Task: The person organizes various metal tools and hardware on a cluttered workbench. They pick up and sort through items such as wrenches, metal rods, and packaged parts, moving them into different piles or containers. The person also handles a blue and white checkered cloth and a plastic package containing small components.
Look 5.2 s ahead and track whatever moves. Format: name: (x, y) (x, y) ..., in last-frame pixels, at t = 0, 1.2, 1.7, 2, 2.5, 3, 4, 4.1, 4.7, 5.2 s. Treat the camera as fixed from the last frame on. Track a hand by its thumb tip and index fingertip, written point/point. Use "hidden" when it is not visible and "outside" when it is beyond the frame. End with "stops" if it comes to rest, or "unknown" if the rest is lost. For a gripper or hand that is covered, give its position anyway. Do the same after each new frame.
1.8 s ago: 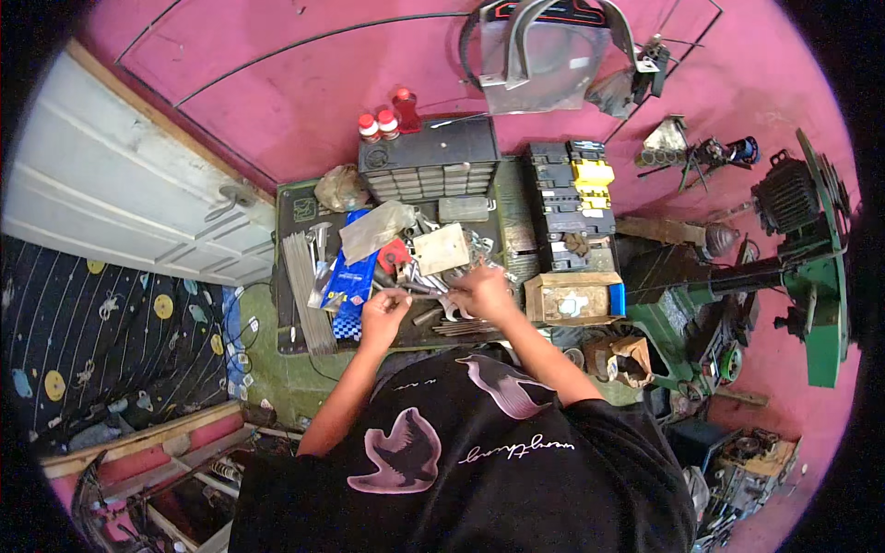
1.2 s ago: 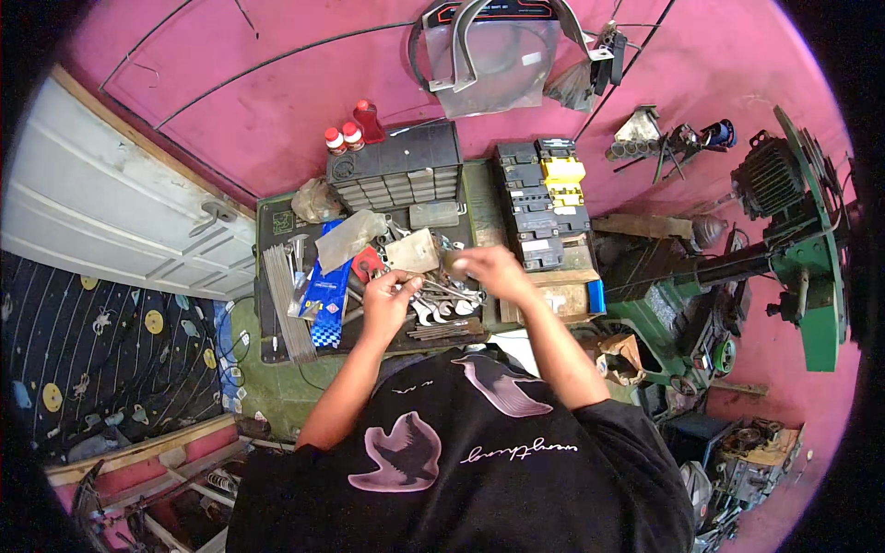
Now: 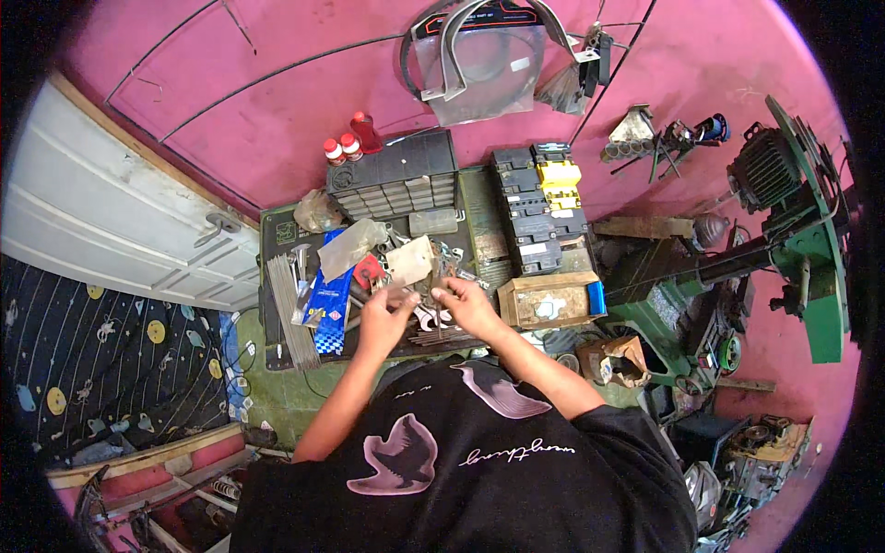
bundle of thin metal rods: (442, 336) (442, 336) (447, 335) (458, 332) (470, 335) (463, 334) (447, 338) (447, 339) (447, 339) (446, 331)
left hand: (415, 297)/(412, 291) (426, 327)/(426, 327) (422, 333)/(422, 334) (441, 340)/(437, 339) (441, 339)/(438, 340) (441, 336)/(436, 339) (438, 346)/(433, 330) (439, 348)/(434, 332) (439, 350)/(435, 331) (446, 343)/(439, 326)
right hand: (432, 294)/(431, 293) (461, 273)/(445, 290) (480, 288)/(473, 293) (482, 325)/(484, 321) (500, 329)/(503, 326) (485, 325)/(487, 321) (461, 327)/(462, 321) (461, 327)/(463, 323) (459, 343)/(466, 329) (451, 357)/(446, 322)

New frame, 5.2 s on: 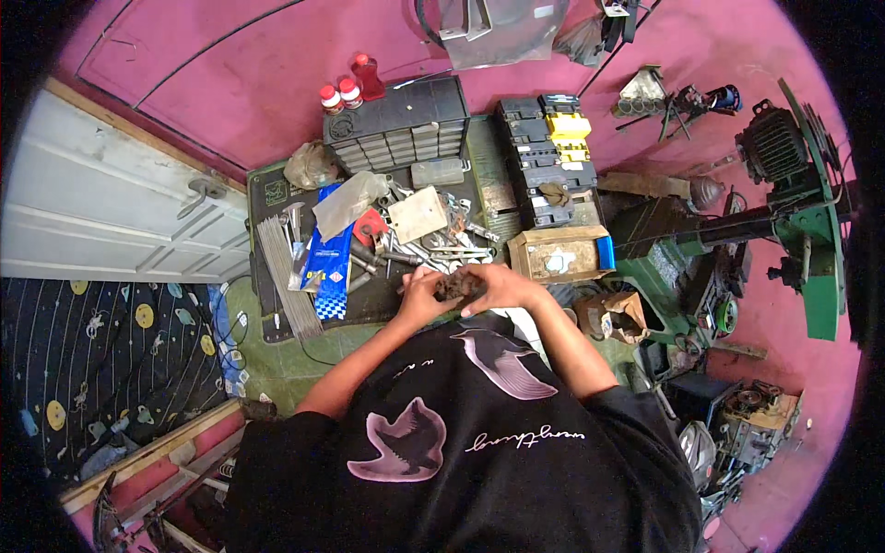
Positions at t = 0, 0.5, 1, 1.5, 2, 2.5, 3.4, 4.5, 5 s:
bundle of thin metal rods: (455, 288) (457, 289) (460, 290) (455, 289) (457, 289) (451, 290) (449, 288) (428, 278) (402, 275)
left hand: (458, 300)/(449, 282) (454, 302)/(453, 279) (460, 305)/(459, 282) (462, 301)/(457, 278) (461, 304)/(457, 282) (455, 301)/(448, 281) (460, 301)/(451, 281) (425, 261)/(430, 263) (403, 261)/(406, 264)
right hand: (467, 315)/(458, 278) (452, 305)/(450, 270) (460, 308)/(457, 276) (470, 279)/(468, 274) (475, 282)/(467, 274) (470, 282)/(466, 262) (468, 295)/(463, 279) (451, 283)/(447, 271) (493, 264)/(486, 266)

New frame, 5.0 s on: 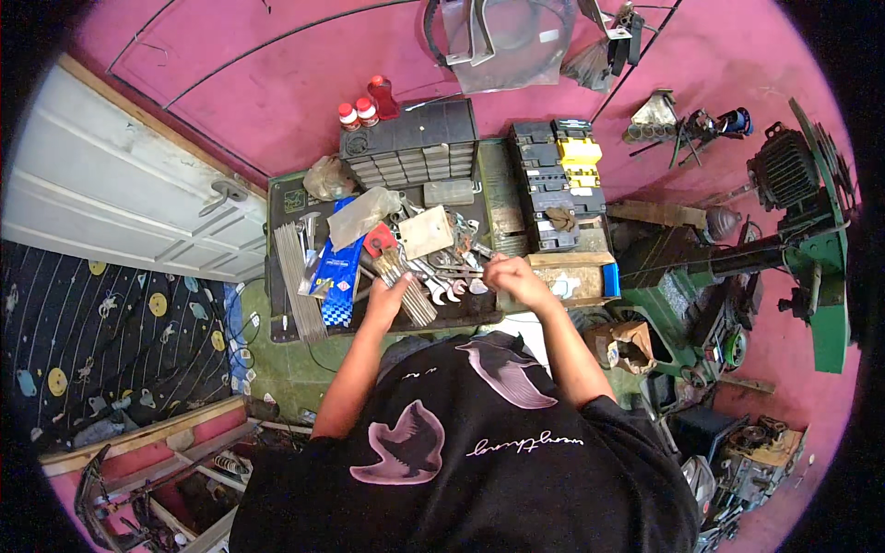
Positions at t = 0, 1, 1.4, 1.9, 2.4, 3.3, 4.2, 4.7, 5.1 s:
bundle of thin metal rods: (407, 289) (417, 288) (412, 286) (417, 280) (444, 279) (459, 293) (453, 299) (457, 300) (461, 300)
left hand: (408, 275)/(412, 279) (417, 303)/(428, 283) (431, 297)/(409, 275) (410, 270)/(408, 259) (430, 295)/(407, 250) (471, 314)/(466, 285) (475, 309)/(474, 286) stops
right hand: (492, 284)/(486, 286) (457, 257)/(428, 271) (463, 244)/(427, 262) (439, 264)/(427, 285) (460, 306)/(462, 289) (451, 302)/(462, 286) (443, 308)/(445, 272) (433, 311)/(432, 267) (439, 310)/(437, 268)

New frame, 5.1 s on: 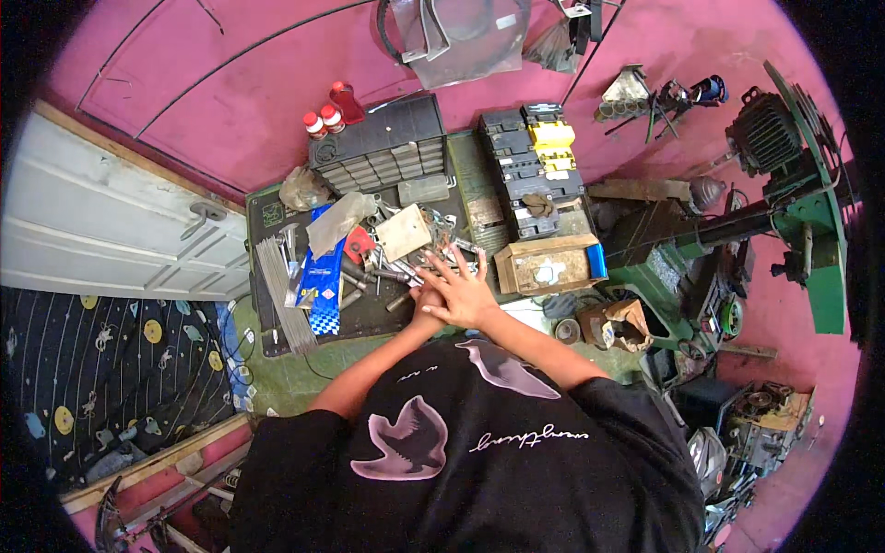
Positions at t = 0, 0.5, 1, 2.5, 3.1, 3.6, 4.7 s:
bundle of thin metal rods: (445, 297) (449, 298) (450, 298) (457, 259) (426, 250) (409, 140) (399, 116)
left hand: (459, 298)/(458, 278) (465, 306)/(456, 284) (465, 306)/(455, 284) (421, 271)/(437, 276) (414, 265)/(404, 247) (392, 163)/(377, 141) (415, 147)/(392, 118)
right hand: (423, 310)/(417, 268) (468, 319)/(448, 287) (470, 312)/(448, 287) (445, 274)/(448, 251) (429, 267)/(433, 229) (436, 155)/(442, 123) (424, 135)/(421, 106)

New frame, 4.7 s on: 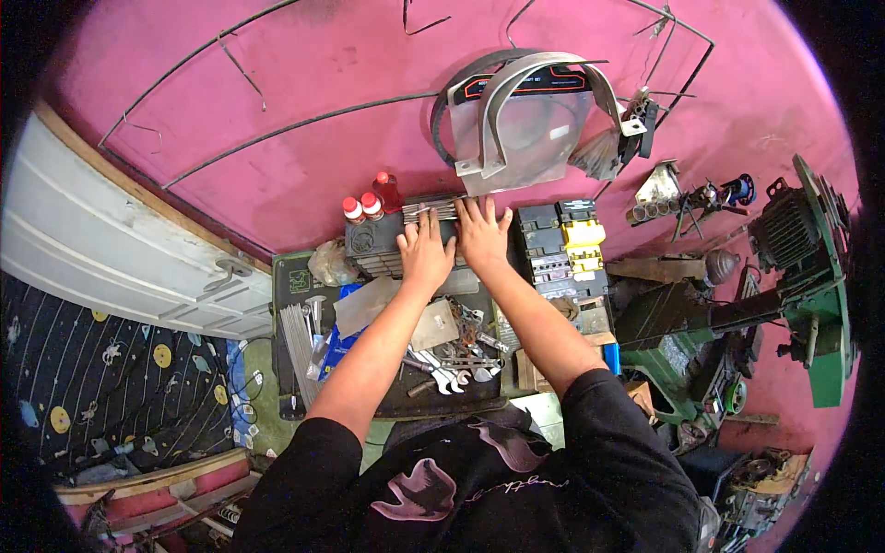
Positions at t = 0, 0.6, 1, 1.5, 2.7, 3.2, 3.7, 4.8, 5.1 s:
long blue package with checkered end: (340, 339) (340, 339) (340, 339) (340, 339) (327, 348) (328, 362) (344, 369) (378, 382) (370, 400)
left hand: (452, 241)/(431, 208) (448, 232)/(425, 197) (444, 233)/(421, 203) (437, 235)/(421, 204) (360, 372)/(351, 352) (346, 379)/(330, 370) (368, 372)/(361, 360) (400, 424)/(392, 411) (385, 431)/(375, 435)
right hand: (462, 227)/(461, 197) (471, 217)/(467, 195) (461, 215)/(458, 191) (455, 222)/(459, 192) (470, 353)/(461, 334) (389, 376)/(372, 353) (388, 356)/(384, 347) (405, 418)/(401, 410) (402, 424)/(402, 411)

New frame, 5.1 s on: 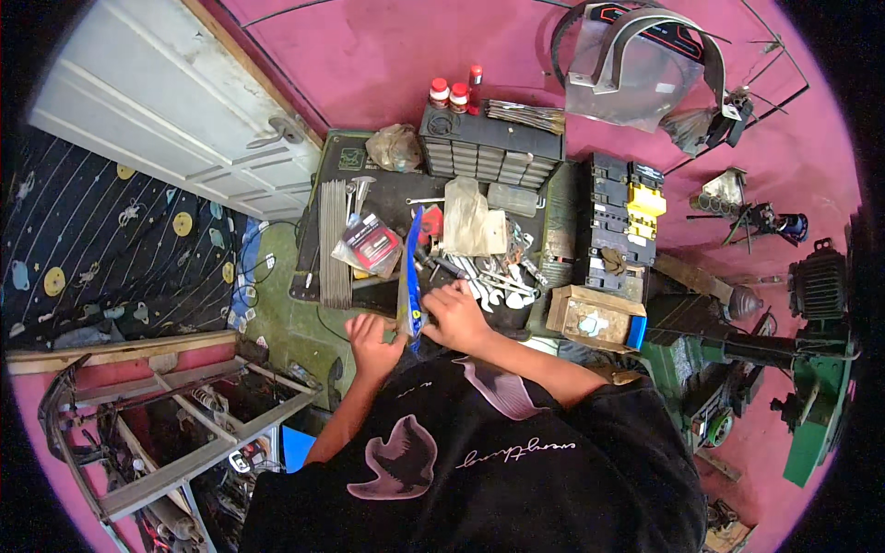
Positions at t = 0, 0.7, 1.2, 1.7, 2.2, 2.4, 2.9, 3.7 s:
long blue package with checkered end: (411, 279) (362, 284) (397, 237) (404, 228) (403, 230) (401, 232) (395, 235) (414, 216)
cloudy plastic bag: (465, 214) (463, 214) (515, 200) (536, 228) stops
flat beige packet: (487, 232) (487, 230) (524, 212) (545, 247) stops
pile of steel wrenches: (492, 276) (492, 276) (492, 276) (482, 236) (483, 239) (481, 235) (495, 237) (497, 238)
left hand: (402, 329)/(391, 330) (380, 311)/(371, 313) (409, 269)/(398, 260) (416, 276)/(409, 263) (409, 294)/(403, 276) (401, 295)/(395, 278) (396, 294)/(386, 272) (374, 272)/(355, 259)
right hand: (424, 325)/(428, 311) (468, 261)/(471, 231) (528, 230)/(535, 225) (473, 272)/(494, 236) (473, 267)/(481, 246) (471, 269)/(480, 251) (490, 257)/(504, 234) (403, 285)/(398, 243)

